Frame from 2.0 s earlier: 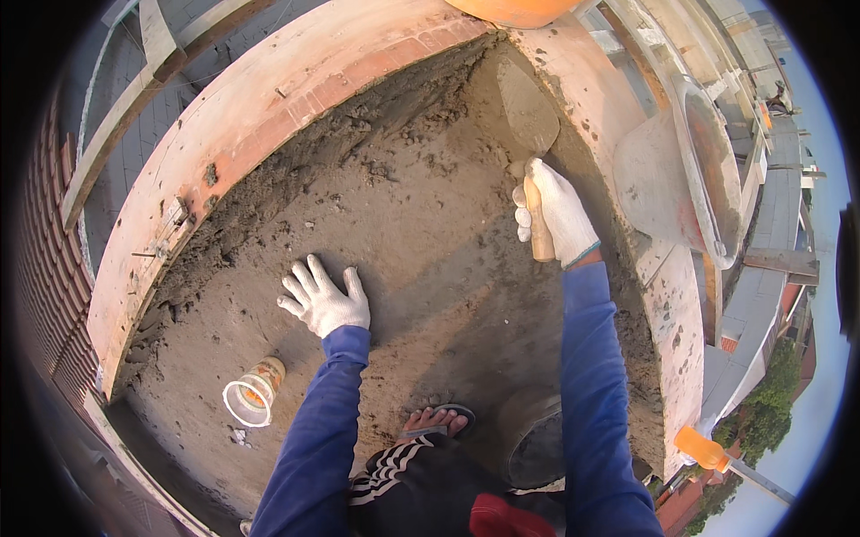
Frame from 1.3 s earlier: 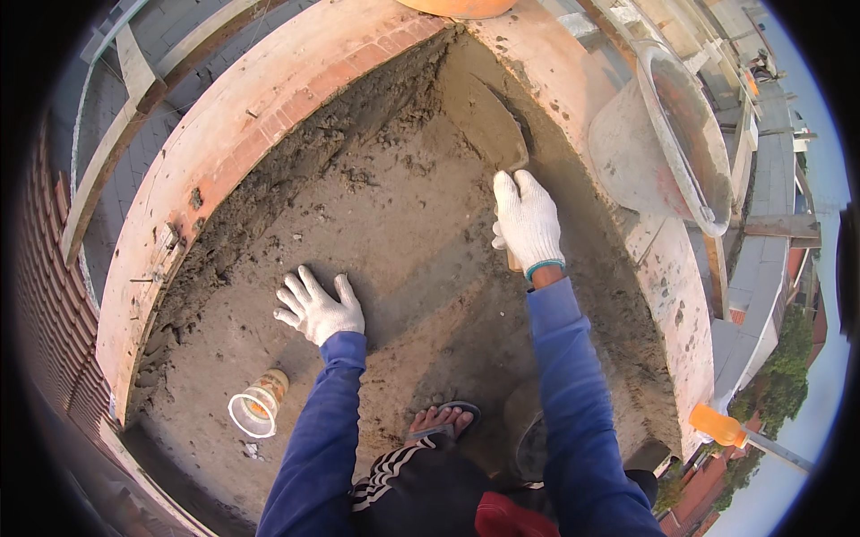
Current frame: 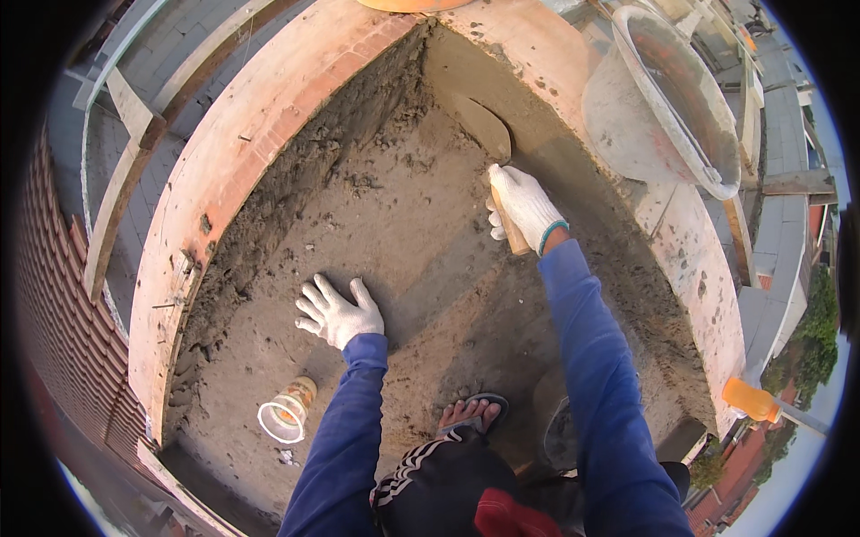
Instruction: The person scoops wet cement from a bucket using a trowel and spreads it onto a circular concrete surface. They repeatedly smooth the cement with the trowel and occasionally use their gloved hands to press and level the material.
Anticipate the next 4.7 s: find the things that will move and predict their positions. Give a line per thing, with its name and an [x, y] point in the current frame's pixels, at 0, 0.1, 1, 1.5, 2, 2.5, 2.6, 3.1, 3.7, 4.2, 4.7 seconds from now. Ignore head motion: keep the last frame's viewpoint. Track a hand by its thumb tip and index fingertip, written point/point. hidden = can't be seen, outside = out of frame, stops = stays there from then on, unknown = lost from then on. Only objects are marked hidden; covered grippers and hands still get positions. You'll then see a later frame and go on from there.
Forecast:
steel trowel with wooden handle: [494, 148] [511, 169] [469, 182] [481, 121] [485, 135] [478, 174] [490, 155] [494, 106] [493, 145] [490, 143] [472, 123]
right hand: [492, 169]/[487, 188] [512, 195]/[508, 213] [476, 213]/[492, 213] [479, 145]/[485, 165] [474, 172]/[480, 183] [472, 203]/[488, 200] [479, 190]/[495, 189] [494, 134]/[495, 155] [489, 165]/[487, 182] [488, 164]/[488, 184] [469, 144]/[481, 160]

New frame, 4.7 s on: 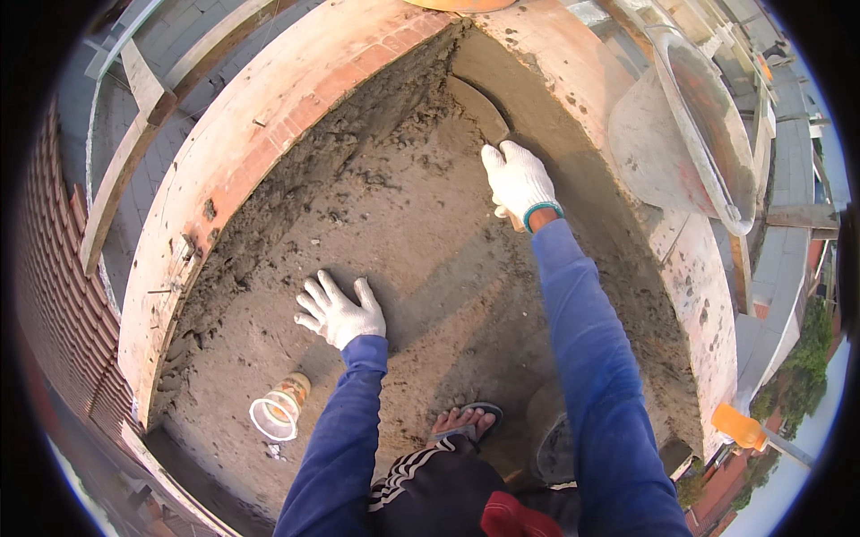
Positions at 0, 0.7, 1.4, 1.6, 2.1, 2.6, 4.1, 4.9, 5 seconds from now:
steel trowel with wooden handle: [492, 128] [507, 149] [503, 191] [489, 184] [515, 117] [510, 151] [598, 432] [607, 443] [575, 464]
dark cement bucket: [552, 438] [552, 438] [552, 438] [552, 438] [552, 438] [552, 438] [605, 467] stops
right hand: [488, 150]/[497, 167] [504, 172]/[497, 187] [494, 224]/[499, 238] [484, 214]/[493, 221] [511, 142]/[513, 166] [503, 174]/[498, 192] [596, 457]/[603, 460] [600, 473]/[604, 476] [572, 481]/[574, 484]

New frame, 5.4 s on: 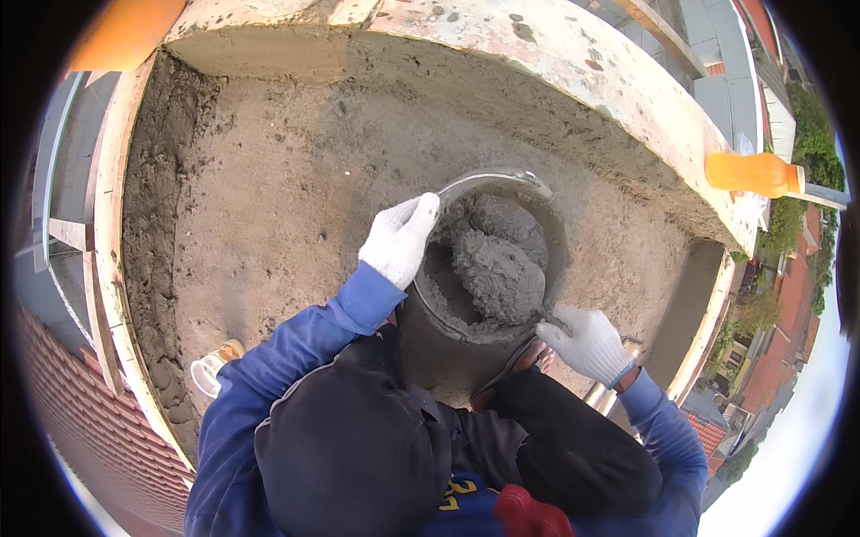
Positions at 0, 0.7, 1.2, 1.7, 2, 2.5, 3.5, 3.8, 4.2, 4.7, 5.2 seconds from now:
steel trowel with wooden handle: [511, 289] [432, 139] [536, 161] [481, 113] [510, 115] [423, 122] [457, 124] [461, 101] [519, 110] [404, 95] [438, 104]
dark cement bucket: [481, 279] [277, 236] [277, 240] [277, 242] [257, 242] stops
left hand: [436, 202]/[444, 207] [212, 279]/[234, 263] [218, 294]/[233, 279] [220, 297]/[231, 284] [178, 336]/[174, 328] [446, 396]/[425, 304] [425, 416]/[401, 321] [429, 390]/[403, 301] [439, 391]/[417, 295] [431, 398]/[402, 313] [410, 423]/[373, 342]
right hand: [541, 332]/[559, 330] [470, 142]/[494, 163] [557, 231]/[576, 233] [494, 141]/[514, 144] [533, 149]/[549, 157] [438, 151]/[452, 145] [460, 149]/[475, 142] [474, 135]/[489, 132] [534, 147]/[543, 151] [417, 128]/[434, 124] [447, 147]/[463, 140]

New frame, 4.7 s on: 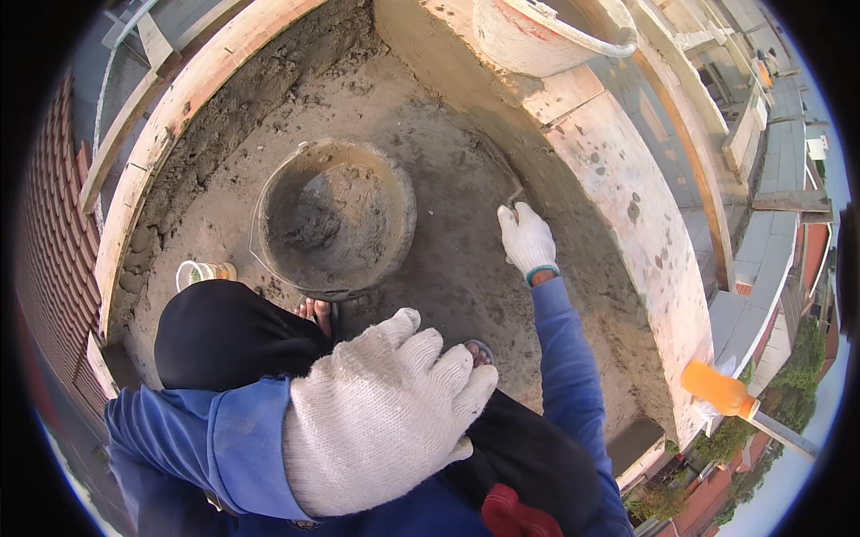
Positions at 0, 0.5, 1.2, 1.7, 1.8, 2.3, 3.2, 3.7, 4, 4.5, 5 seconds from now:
steel trowel with wooden handle: [511, 184] [538, 218] [536, 176] [514, 155] [534, 181] [526, 195] [557, 260] [452, 194] [441, 222] [402, 280] [490, 205]
dark cement bucket: [336, 219] [336, 219] [336, 219] [336, 219] [336, 219] [336, 219] [330, 220] [401, 232] [388, 224] [394, 230] [397, 229]
left hand: [450, 442]/[474, 379] [431, 453]/[448, 389] [424, 455]/[445, 388] [428, 432]/[447, 356] [423, 437]/[442, 358] [175, 163]/[187, 90] [241, 196]/[268, 202] [389, 178]/[387, 166] [371, 174]/[373, 165] [375, 183]/[379, 171] [368, 179]/[374, 173]
right hand: [504, 218]/[515, 221] [524, 256]/[536, 255] [527, 213]/[529, 222] [508, 193]/[502, 201] [526, 218]/[519, 225] [522, 226]/[513, 237] [555, 290]/[550, 302] [469, 247]/[482, 241] [477, 268]/[487, 256] [419, 314]/[441, 316] [515, 269]/[532, 265]

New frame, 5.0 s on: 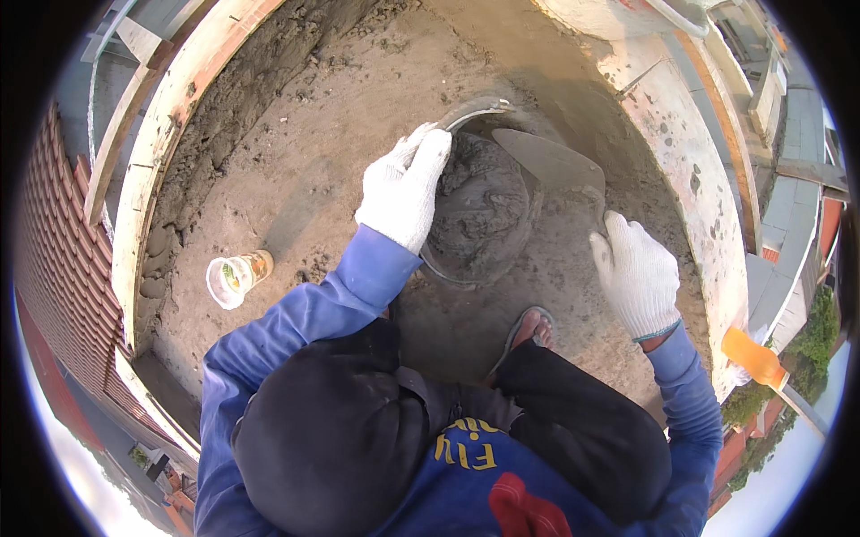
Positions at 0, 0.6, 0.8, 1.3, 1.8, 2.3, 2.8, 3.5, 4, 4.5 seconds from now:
steel trowel with wooden handle: [567, 172] [507, 234] [517, 246] [652, 267] [609, 287] [652, 261] [626, 273] [665, 256] [618, 244] [680, 290]
dark cement bucket: [477, 199] [485, 198] [465, 190] [405, 178] [387, 179] [386, 178] [386, 180] [393, 181] [387, 177] [385, 179]
left hand: [441, 144]/[440, 136] [434, 141]/[432, 131] [376, 126]/[386, 128] [294, 137]/[308, 147] [278, 144]/[292, 152] [275, 141]/[289, 151] [278, 146]/[288, 157] stops
right hand: [593, 240]/[610, 236] [526, 290]/[540, 285] [544, 309]/[555, 300] [660, 295]/[657, 306] [604, 325]/[613, 328] [653, 295]/[657, 299] [619, 302]/[627, 306] [661, 290]/[662, 295] [611, 273]/[618, 278] [669, 324]/[671, 323]

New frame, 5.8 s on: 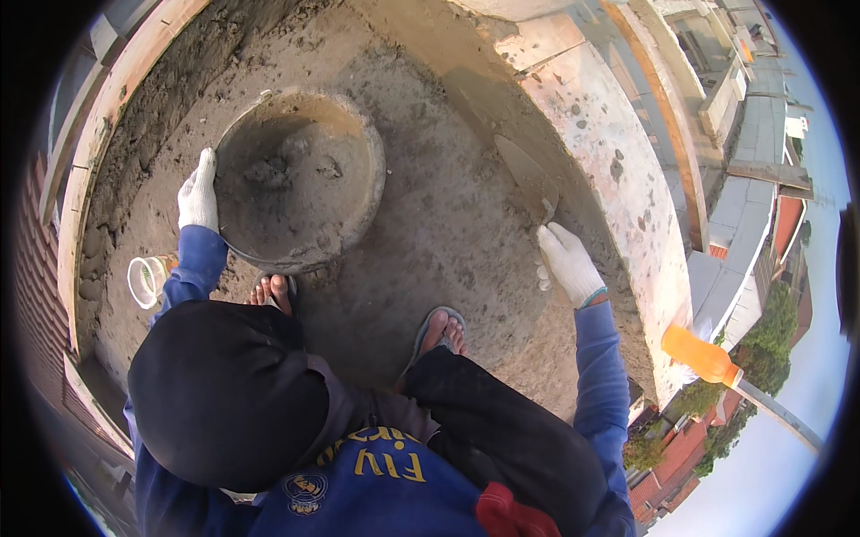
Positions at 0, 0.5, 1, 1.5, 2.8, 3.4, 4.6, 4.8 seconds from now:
steel trowel with wooden handle: [536, 188] [524, 203] [599, 196] [418, 196] [399, 208] [436, 256] [430, 242] [481, 214]
dark cement bucket: [298, 181] [294, 184] [290, 185] [365, 195] [375, 188] [356, 170] [330, 175] [324, 182]
left hand: [205, 155]/[217, 161] [209, 156]/[223, 161] [206, 157]/[225, 161] [342, 139]/[340, 125] [341, 133]/[343, 122] [283, 111]/[296, 111] [384, 129]/[394, 130] [379, 128]/[391, 139]
right hand: [543, 234]/[538, 247] [517, 235]/[528, 239] [580, 249]/[583, 255] [446, 249]/[466, 241] [432, 260]/[448, 249] [466, 299]/[480, 311] [443, 262]/[453, 252] [493, 230]/[504, 210]

